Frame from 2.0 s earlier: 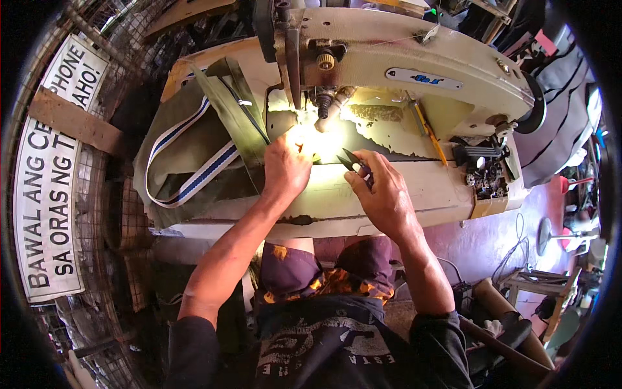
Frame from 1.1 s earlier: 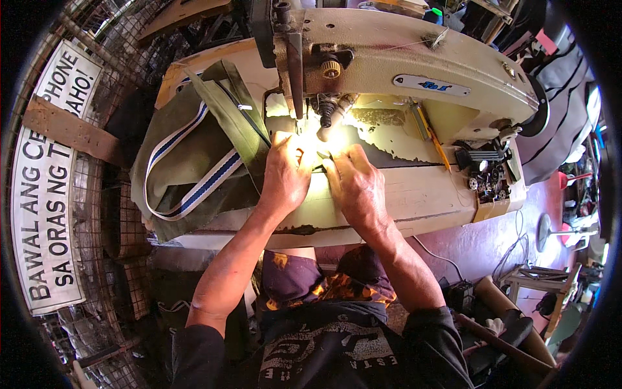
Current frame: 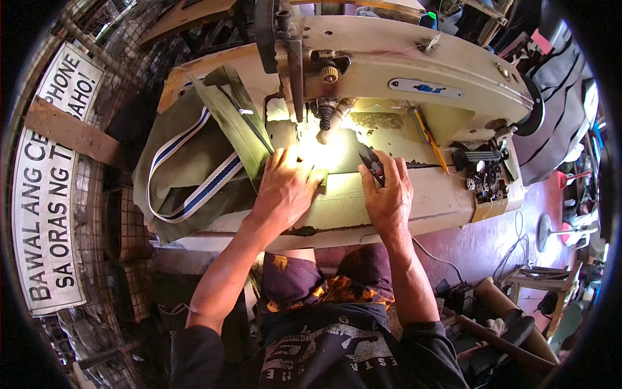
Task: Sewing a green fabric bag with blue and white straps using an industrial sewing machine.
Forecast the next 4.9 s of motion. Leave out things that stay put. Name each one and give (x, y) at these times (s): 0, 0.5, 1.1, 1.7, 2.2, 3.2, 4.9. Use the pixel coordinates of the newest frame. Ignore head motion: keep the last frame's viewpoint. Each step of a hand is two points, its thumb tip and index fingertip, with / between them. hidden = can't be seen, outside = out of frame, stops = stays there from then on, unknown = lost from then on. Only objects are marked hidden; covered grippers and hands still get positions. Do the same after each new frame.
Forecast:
green fabric bag with striped straps: (206, 158) (203, 154) (203, 148) (205, 151) (206, 150) (210, 150) (165, 198)
dark thread snips: (372, 165) (329, 164) (343, 151) (356, 146) (340, 171) (412, 165) (420, 179)
left hand: (314, 176)/(314, 162) (310, 171)/(307, 160) (309, 151)/(312, 139) (324, 152)/(318, 147) (320, 156)/(316, 150) (239, 149)/(238, 147) (189, 200)/(185, 172)
right hand: (364, 171)/(376, 152) (322, 169)/(325, 161) (338, 150)/(337, 136) (352, 157)/(360, 130) (334, 175)/(340, 165) (407, 171)/(417, 153) (253, 200)/(249, 179)

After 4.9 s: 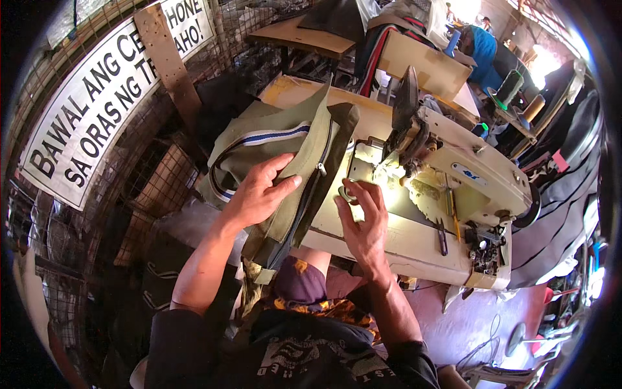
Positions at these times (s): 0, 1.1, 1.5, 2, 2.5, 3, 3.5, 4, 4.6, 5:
green fabric bag with striped straps: (277, 165) (276, 176) (261, 165) (268, 151) (255, 141) (275, 147) (288, 155) (286, 184) stops
left hand: (300, 177)/(300, 158) (302, 156)/(294, 154) (188, 104)/(180, 103) (212, 86)/(200, 74) unknown
right hand: (341, 202)/(345, 186) (338, 185)/(338, 161) (335, 186)/(335, 159) (335, 177)/(329, 165) (284, 46)/(293, 42) (325, 206)/(319, 190) (283, 216)/(280, 194) (413, 200)/(417, 191) (382, 192)/(380, 186) (383, 190)/(384, 180)

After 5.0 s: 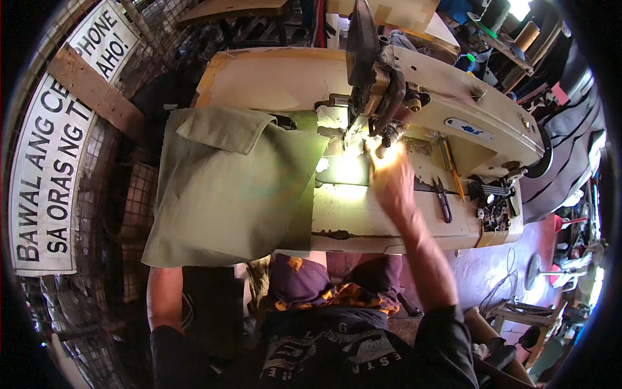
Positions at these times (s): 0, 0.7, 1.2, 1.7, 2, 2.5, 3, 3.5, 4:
green fabric bag with striped straps: (236, 187) (227, 214) (237, 216) (251, 199) (248, 201) (254, 202) (260, 203) stops
dark thread snips: (443, 201) (443, 201) (443, 201) (443, 201) (443, 201) (443, 201) (443, 201) (440, 192) (361, 192)
left hand: (171, 227)/(182, 221) (121, 263)/(147, 250) (258, 84)/(274, 90) (290, 163)/(270, 164) (287, 170)/(282, 161) (304, 169)/(294, 173) (321, 172)/(325, 160) (328, 170)/(329, 157) (329, 170)/(329, 157)
right hand: (360, 159)/(358, 147) (286, 210)/(295, 180) (287, 210)/(295, 179) (297, 206)/(303, 183) (313, 190)/(321, 182) (309, 180)/(307, 178) (354, 169)/(352, 180) (434, 194)/(448, 182) (363, 210)/(366, 194)

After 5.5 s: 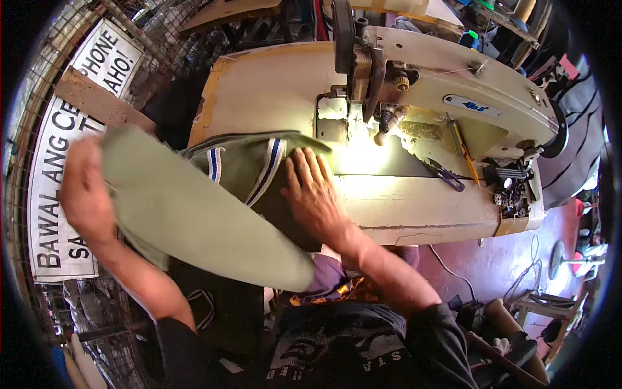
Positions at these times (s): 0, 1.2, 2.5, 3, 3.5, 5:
green fabric bag with striped straps: (224, 204) (269, 206) (268, 206) (271, 203) (276, 197) (279, 201)
left hand: (105, 145)/(110, 128) (335, 159)/(335, 154) (335, 169)/(347, 160) (344, 166)/(348, 155) (346, 154)/(348, 145) (344, 148)/(347, 141)
right hand: (285, 190)/(290, 158) (338, 208)/(339, 182) (348, 200)/(343, 177) (375, 155)/(378, 149) (373, 158)/(377, 152) (575, 141)/(580, 132)

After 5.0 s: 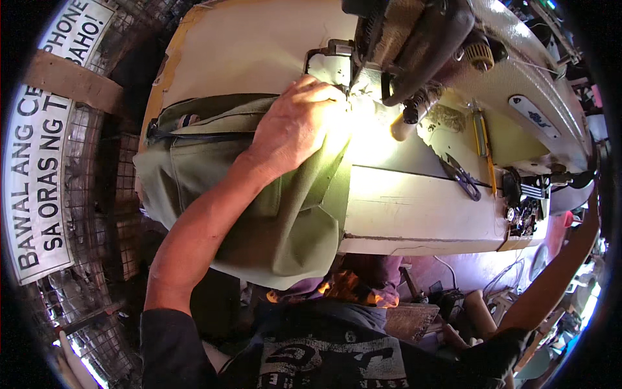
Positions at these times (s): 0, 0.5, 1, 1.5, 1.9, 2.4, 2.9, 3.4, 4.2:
green fabric bag with striped straps: (248, 190) (248, 190) (244, 187) (243, 185) (243, 186) (238, 186) (234, 182) (223, 188) (244, 187)
left hand: (339, 125)/(344, 115) (339, 127)/(341, 117) (341, 130)/(342, 120) (340, 132)/(343, 122) (337, 132)/(343, 118) (324, 114)/(336, 100) (147, 170)/(140, 163) (127, 152)/(132, 148) (238, 168)/(238, 146)
right hand: (593, 174)/(599, 166) (522, 200)/(535, 187) (519, 197)/(532, 185) (518, 197)/(532, 185) (522, 201)/(540, 189) (403, 250)/(414, 233) (296, 274)/(322, 244) (317, 233)/(335, 197) (300, 260)/(306, 253)

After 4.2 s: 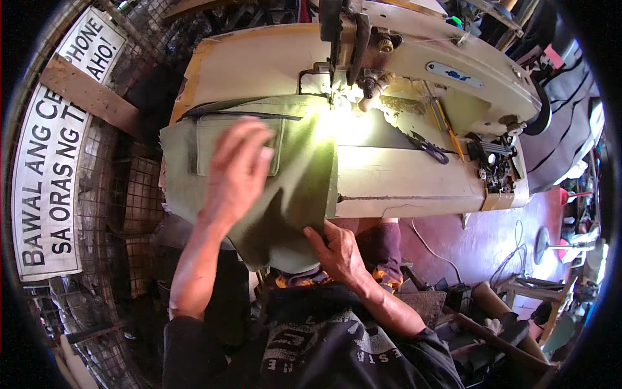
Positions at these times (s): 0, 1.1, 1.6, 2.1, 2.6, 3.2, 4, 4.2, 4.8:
green fabric bag with striped straps: (258, 175) (252, 175) (252, 177) (253, 177) (252, 177) (256, 170) (256, 163) stops
left hand: (257, 151)/(257, 133) (321, 160)/(325, 142) (324, 156)/(323, 139) (323, 157)/(327, 132) (325, 156)/(327, 129) (329, 150)/(324, 119) (322, 154)/(326, 128) (317, 160)/(321, 134) (319, 205)/(330, 188)
right hand: (308, 232)/(312, 229) (336, 238)/(330, 224) (330, 234)/(321, 213) (339, 244)/(327, 220) (337, 231)/(336, 215) (340, 229)/(337, 215) (341, 236)/(338, 226) (341, 237)/(338, 227) (338, 229)/(336, 213)

